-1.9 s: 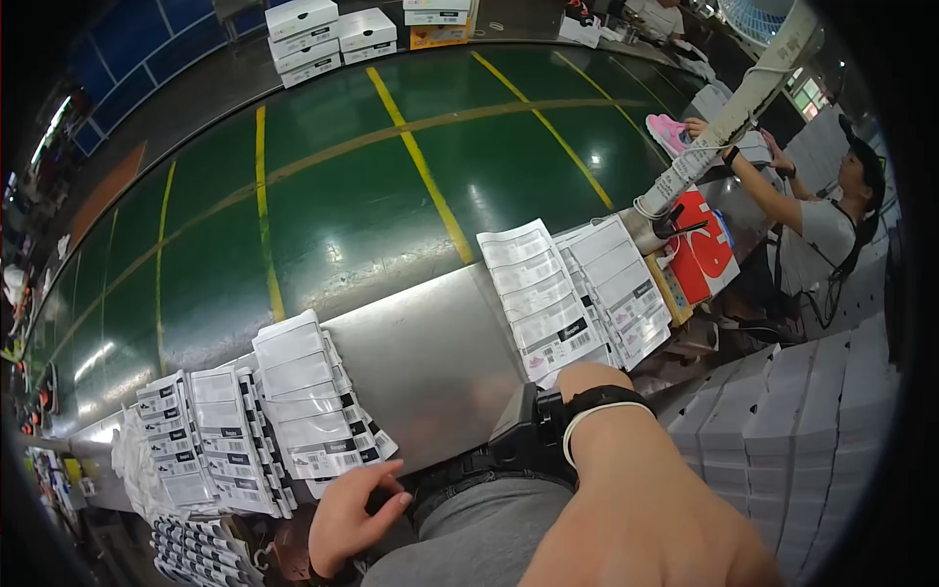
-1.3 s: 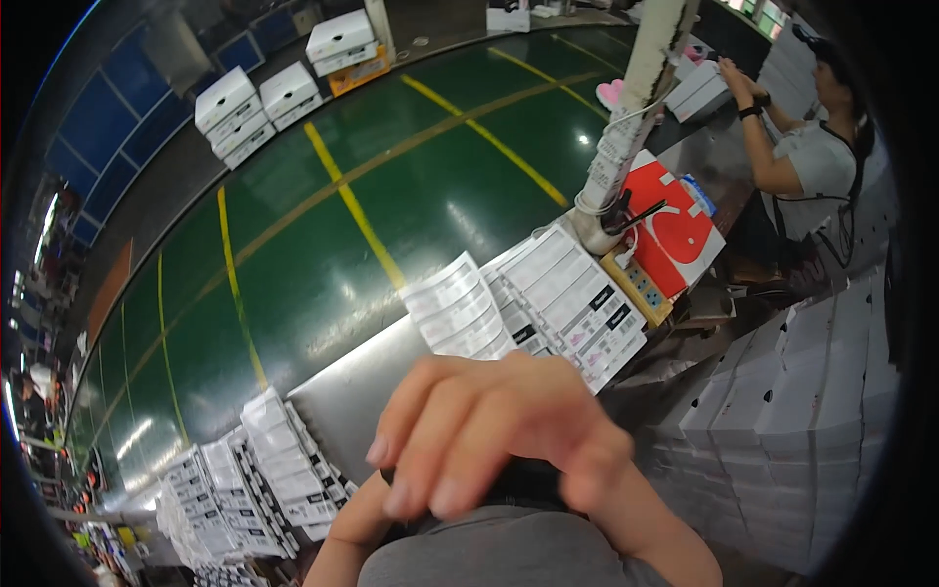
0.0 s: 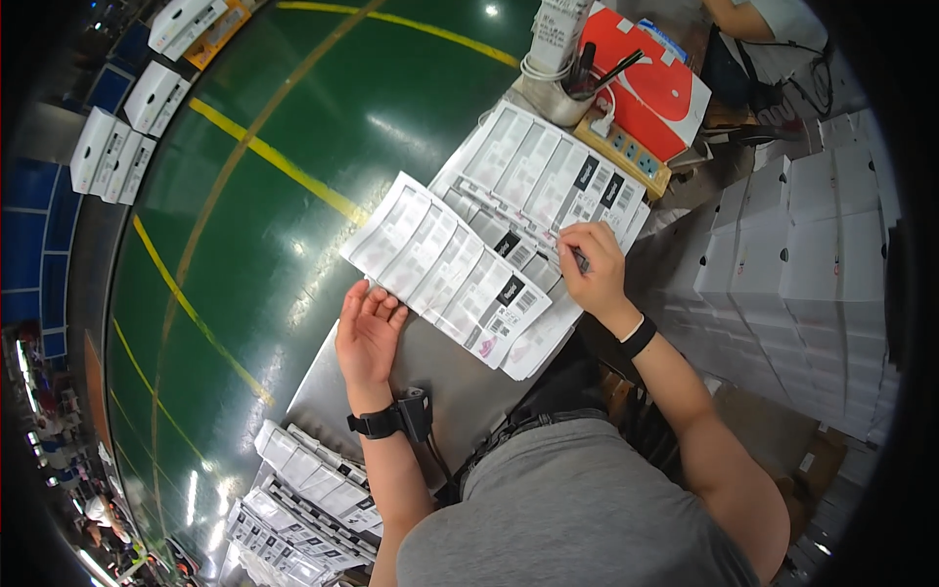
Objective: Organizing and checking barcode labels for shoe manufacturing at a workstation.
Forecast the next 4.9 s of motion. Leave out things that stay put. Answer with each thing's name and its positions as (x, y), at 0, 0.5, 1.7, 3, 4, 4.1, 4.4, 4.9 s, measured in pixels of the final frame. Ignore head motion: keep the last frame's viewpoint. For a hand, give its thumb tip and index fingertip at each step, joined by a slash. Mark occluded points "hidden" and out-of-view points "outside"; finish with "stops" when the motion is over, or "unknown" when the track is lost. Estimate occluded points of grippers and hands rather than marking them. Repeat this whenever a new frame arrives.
left hand: (351, 301)/(363, 283) (353, 295)/(359, 301) (623, 208)/(606, 209) (546, 251)/(540, 243) (346, 323)/(343, 316) (355, 333)/(350, 327) (362, 317)/(360, 312) unknown
right hand: (567, 244)/(568, 241) (569, 251)/(570, 249) (673, 80)/(681, 100) (683, 83)/(696, 95) (694, 300)/(697, 287) (671, 270)/(673, 261) (650, 307)/(652, 310) (654, 357)/(659, 346)

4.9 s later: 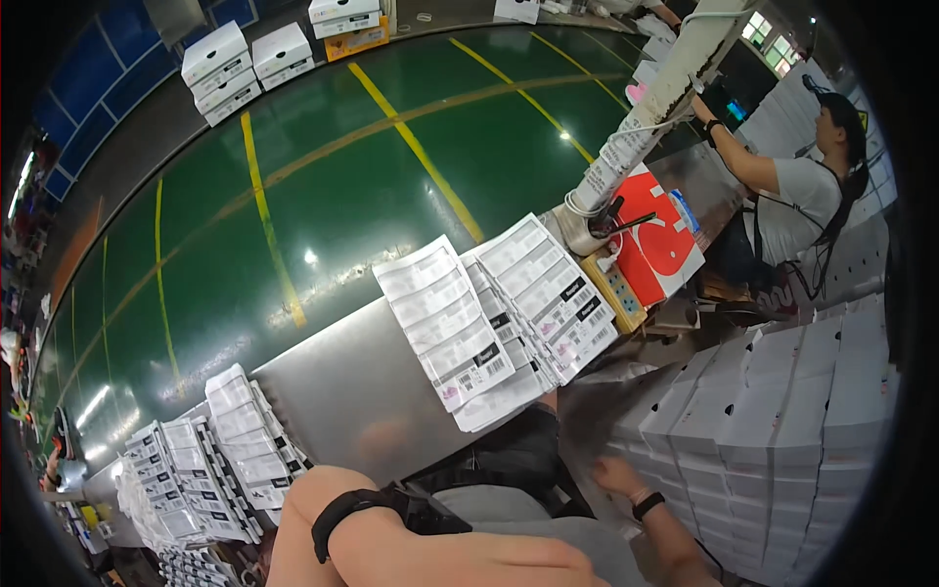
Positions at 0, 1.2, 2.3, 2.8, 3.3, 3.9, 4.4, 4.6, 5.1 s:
white barcode label sheet: (443, 321) (443, 321) (443, 321) (443, 321) (443, 321) (500, 370) (458, 339) stops
left hand: outside (287, 428)/(269, 401) outside outside (397, 368)/(374, 358) (455, 411)/(444, 415) (447, 392)/(434, 396) (438, 387)/(414, 385) (442, 381)/(423, 339)
right hand: (586, 472)/(594, 466) (420, 459)/(423, 438) unknown

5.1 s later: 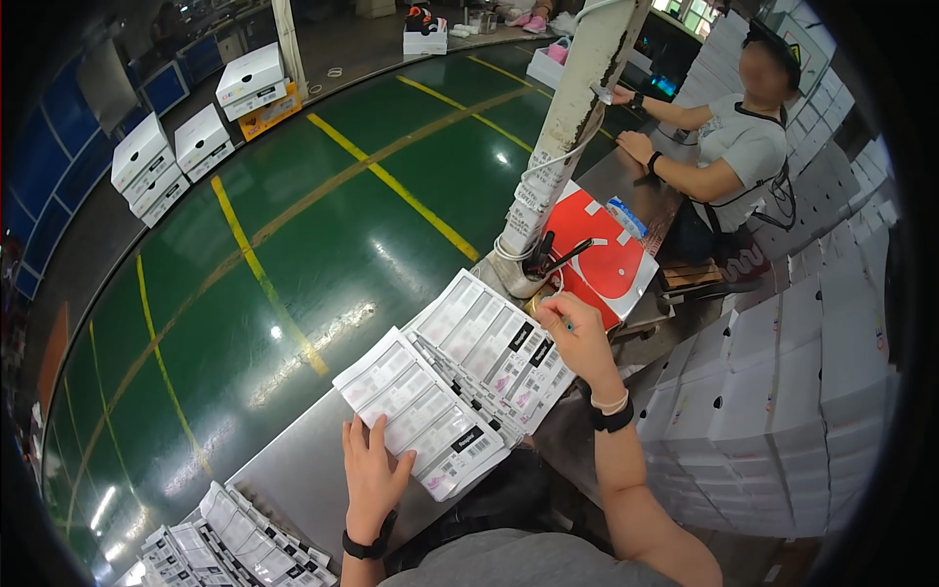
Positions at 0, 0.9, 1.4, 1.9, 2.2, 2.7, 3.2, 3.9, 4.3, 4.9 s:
left hand: (410, 457)/(381, 422) (400, 461)/(380, 421) (389, 473)/(365, 430) outside/(326, 558) outside/(300, 548) (247, 572)/(289, 545) (209, 579)/(236, 568) (203, 519)/(225, 520) (220, 468)/(230, 464) (371, 368)/(377, 365)
right hand: (541, 313)/(544, 312) (551, 281)/(552, 280) (542, 271)/(545, 274) (549, 333)/(555, 327) (469, 454)/(440, 422) unknown

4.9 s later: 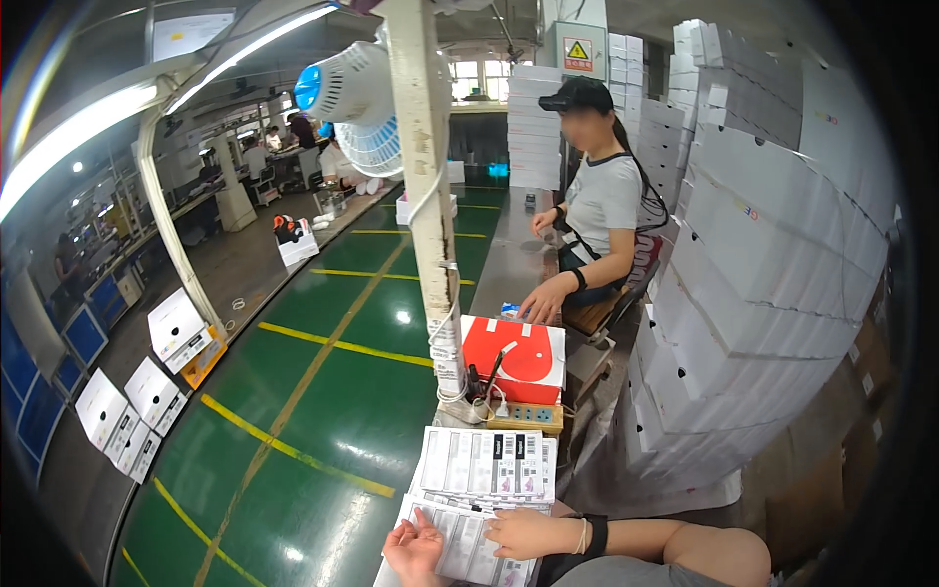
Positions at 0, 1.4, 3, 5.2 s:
right hand: (496, 552)/(492, 536) (468, 557)/(469, 547) (475, 552)/(474, 542) unknown

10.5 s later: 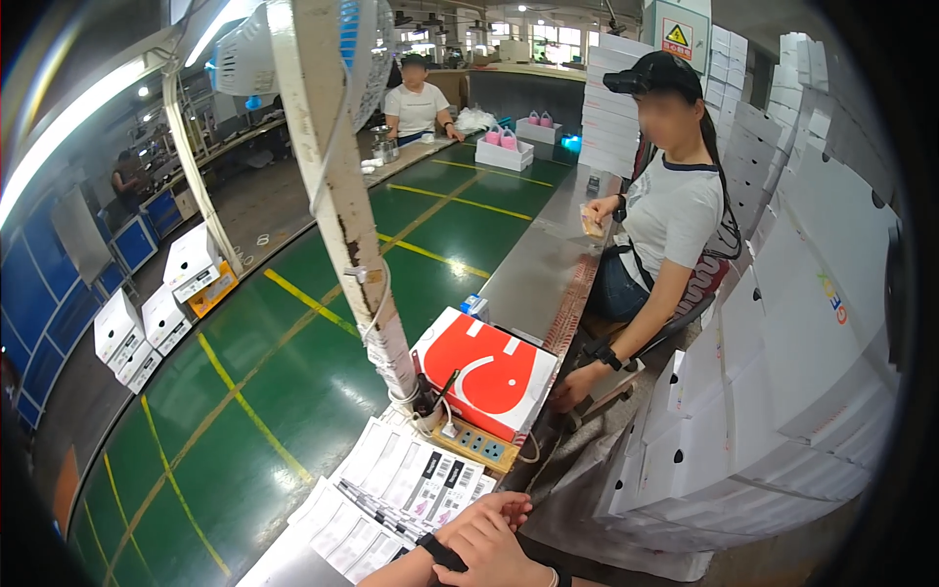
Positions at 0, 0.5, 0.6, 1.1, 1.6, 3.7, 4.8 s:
left hand: (522, 494)/(525, 503) (493, 482)/(494, 493) (490, 482)/(490, 491) (439, 484)/(446, 486) outside unknown
right hand: (441, 568)/(455, 544) (429, 564)/(451, 550) (426, 564)/(448, 552) (403, 572)/(413, 554) (415, 576)/(418, 558) (451, 517)/(445, 502) (447, 514)/(448, 501)

